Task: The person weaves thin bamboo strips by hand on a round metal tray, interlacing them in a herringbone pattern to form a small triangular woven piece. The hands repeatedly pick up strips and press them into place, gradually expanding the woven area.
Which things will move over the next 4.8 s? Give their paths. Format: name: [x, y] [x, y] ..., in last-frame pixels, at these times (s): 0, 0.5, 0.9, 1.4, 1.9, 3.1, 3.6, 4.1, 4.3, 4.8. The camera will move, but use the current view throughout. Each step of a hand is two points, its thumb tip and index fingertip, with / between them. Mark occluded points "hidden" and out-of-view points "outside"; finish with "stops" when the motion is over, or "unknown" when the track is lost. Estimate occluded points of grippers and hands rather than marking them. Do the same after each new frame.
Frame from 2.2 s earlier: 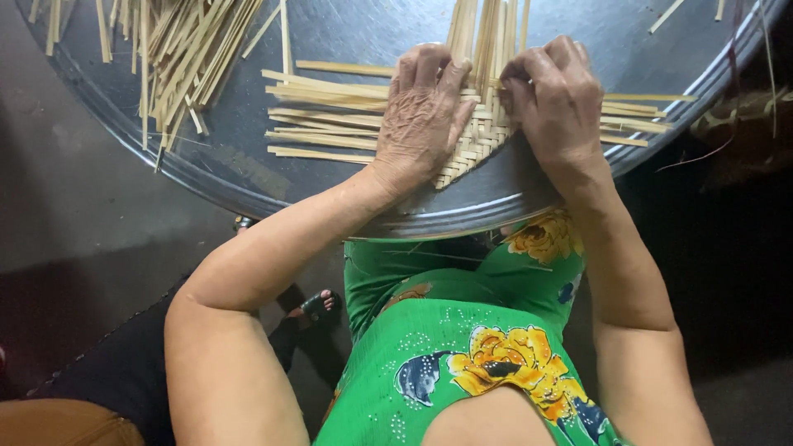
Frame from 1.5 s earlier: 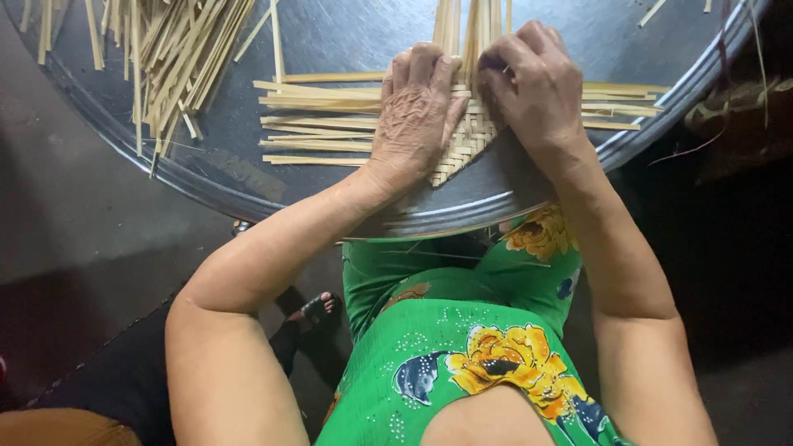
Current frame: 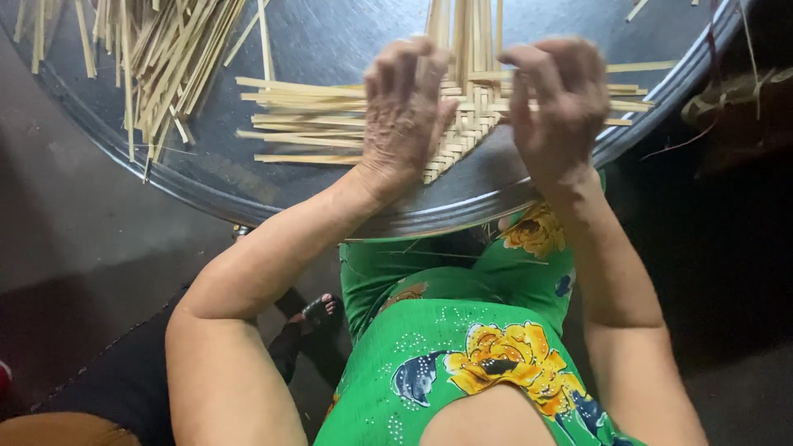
left hand: [449, 105]/[448, 57] [505, 85]/[502, 74] [492, 53]/[488, 57] [479, 45]/[476, 29] [485, 61]/[481, 64] [456, 93]/[461, 68] [447, 92]/[463, 65] [447, 88]/[458, 61] [448, 89]/[448, 66] [454, 84]/[450, 71]
right hand: [512, 66]/[501, 60] [537, 92]/[535, 88] [508, 30]/[518, 20] [495, 28]/[500, 10] [499, 40]/[513, 47] [490, 24]/[486, 30] [486, 46]/[494, 50] [492, 20]/[496, 18] [482, 28]/[494, 31] [464, 37]/[478, 39]

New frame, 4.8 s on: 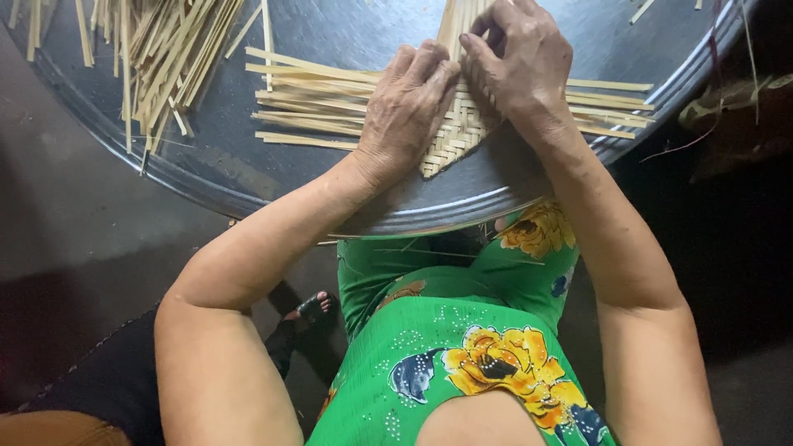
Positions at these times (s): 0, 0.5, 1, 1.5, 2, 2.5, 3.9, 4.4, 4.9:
woven bamboo piece: [461, 118] [461, 117] [461, 119] [461, 119] [447, 114] [437, 113] stops
left hand: [457, 79]/[453, 65] [448, 85]/[445, 60] [453, 79]/[446, 68] [451, 81]/[459, 69] [420, 57]/[432, 20] [435, 51]/[425, 42] unknown
right hand: [467, 31]/[482, 33] [459, 42]/[477, 45] [463, 44]/[480, 48] [480, 40]/[498, 43] [470, 16]/[476, 25] [455, 33]/[457, 31] [475, 18]/[468, 26] [485, 16]/[479, 7] [500, 0]/[520, 14]

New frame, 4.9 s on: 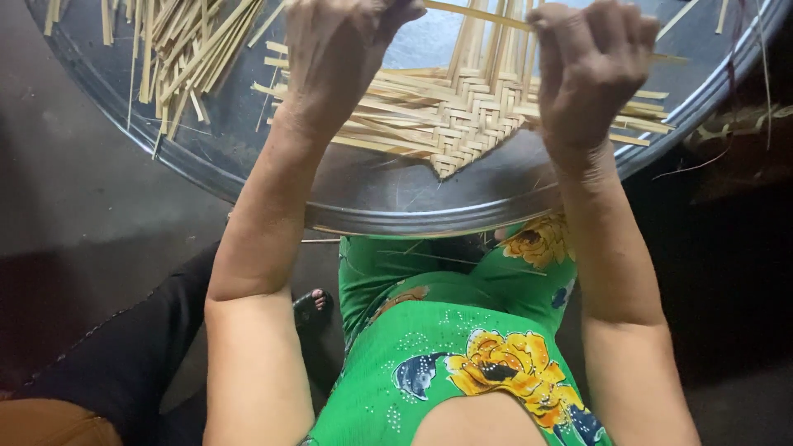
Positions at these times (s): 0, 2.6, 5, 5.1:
woven bamboo piece: [471, 119] [467, 128] hidden [463, 136]
long thin bamboo strip: [496, 19] [591, 51] [614, 90] [619, 90]
left hand: [417, 1]/outside [514, 8]/[486, 6] unknown
right hand: [537, 8]/[554, 23] [618, 42]/[595, 39] [536, 67]/[514, 59] [530, 69]/[511, 61]

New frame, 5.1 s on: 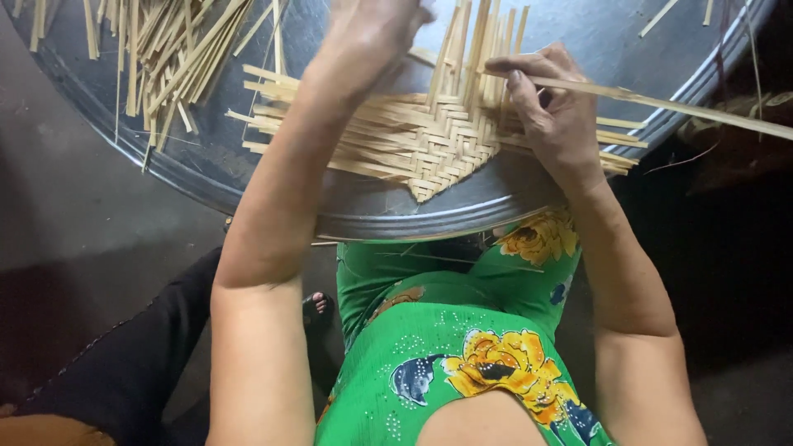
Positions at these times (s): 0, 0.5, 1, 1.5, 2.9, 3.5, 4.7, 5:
long thin bamboo strip: [601, 90] [590, 62] [558, 96] [533, 89] [507, 92] [406, 86] [351, 84] [352, 86]
left hand: [433, 12]/[428, 16] [418, 80]/[421, 39] [406, 78]/[420, 48] [453, 86]/[430, 53] [513, 91]/[503, 84] [498, 70]/[497, 61] [454, 116]/[442, 76] [461, 121]/[439, 87]
right hand: [512, 71]/[492, 64] [581, 55]/[573, 51] [526, 85]/[510, 87] [552, 73]/[542, 78] [544, 83]/[531, 47] [494, 43]/[508, 49] [465, 106]/[490, 81] [463, 113]/[484, 81]

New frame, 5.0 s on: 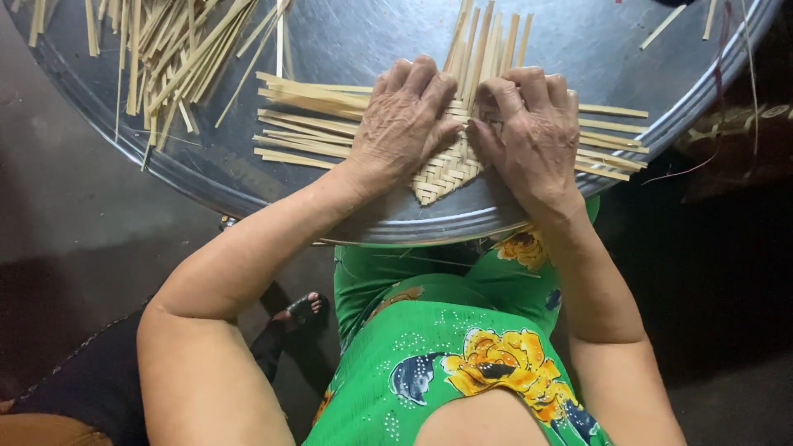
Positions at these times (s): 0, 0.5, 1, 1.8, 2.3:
left hand: [467, 127]/[447, 92] [462, 127]/[450, 92] [433, 83]/[440, 56] [463, 70]/[463, 61] [455, 60]/[454, 46]
right hand: [469, 118]/[492, 87] [479, 110]/[494, 98] [495, 88]/[504, 85] [495, 56]/[505, 37] [469, 68]/[489, 66]

